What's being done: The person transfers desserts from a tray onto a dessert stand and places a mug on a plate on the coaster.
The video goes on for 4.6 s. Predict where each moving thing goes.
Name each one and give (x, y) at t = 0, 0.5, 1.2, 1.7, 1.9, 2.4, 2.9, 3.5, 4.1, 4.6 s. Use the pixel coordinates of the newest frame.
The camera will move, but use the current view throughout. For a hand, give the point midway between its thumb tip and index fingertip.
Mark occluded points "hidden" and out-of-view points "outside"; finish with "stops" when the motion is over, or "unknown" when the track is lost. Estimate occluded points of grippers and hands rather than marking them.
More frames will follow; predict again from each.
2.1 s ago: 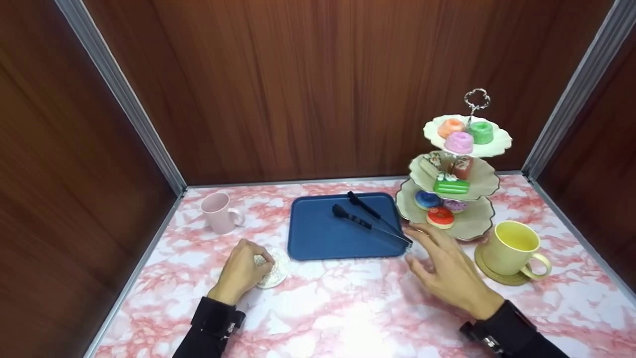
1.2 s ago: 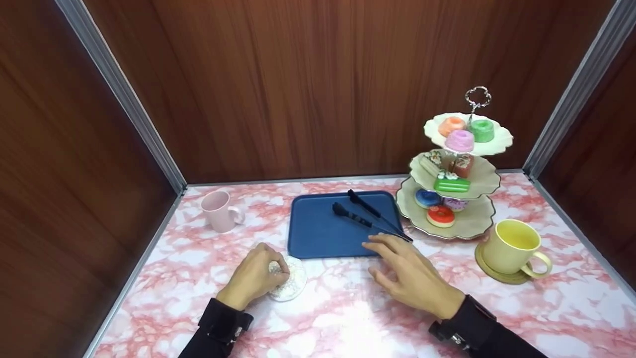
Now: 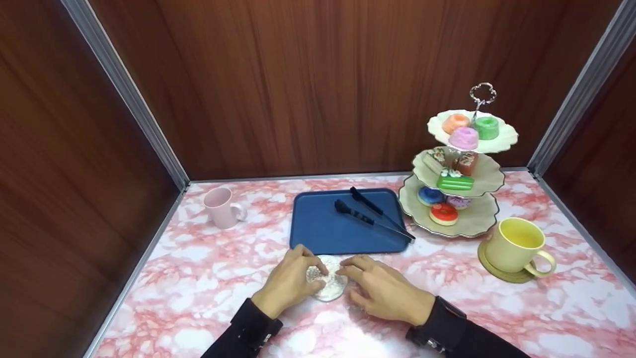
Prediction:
white patterned round coaster: (326, 278) (340, 277) (364, 276) (386, 276) (395, 276) (414, 272) (431, 266) (440, 261) stops
left hand: (329, 275) (342, 278) (360, 283) (379, 288) (386, 289) (406, 290) (421, 287) (432, 283) (429, 281) (406, 269)
right hand: (348, 279) (354, 285) (380, 281) (398, 280) (406, 279) (424, 276) (439, 272) (448, 263) stops

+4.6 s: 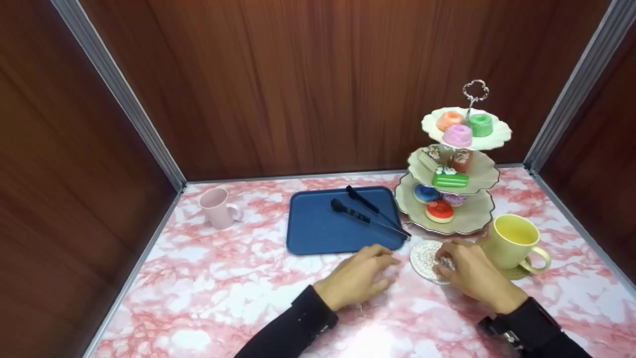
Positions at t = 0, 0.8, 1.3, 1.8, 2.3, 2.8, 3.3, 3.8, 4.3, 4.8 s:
left hand: (401, 267) (329, 239) (287, 219) (248, 207) (223, 202) (219, 203) (223, 207) (225, 211) (230, 213) (235, 219)
right hand: (441, 259) (434, 256) (434, 256) (431, 253) (423, 245) (410, 239) (396, 235) (388, 234) (377, 233) (362, 233)

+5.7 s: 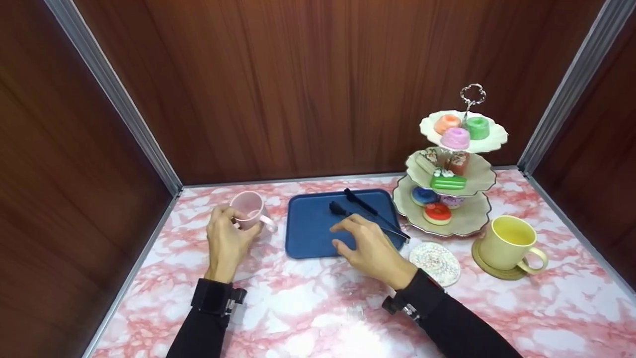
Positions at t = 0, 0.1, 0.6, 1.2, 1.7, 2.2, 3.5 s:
small pink mug: (247, 211) (253, 210) (277, 215) (294, 222) (302, 225) (313, 227) (358, 240)
left hand: (258, 219) (264, 220) (285, 226) (302, 234) (308, 236) (319, 238) (344, 241)
right hand: (337, 234) (334, 234) (320, 236) (315, 243) (322, 244) (334, 246) (386, 252)

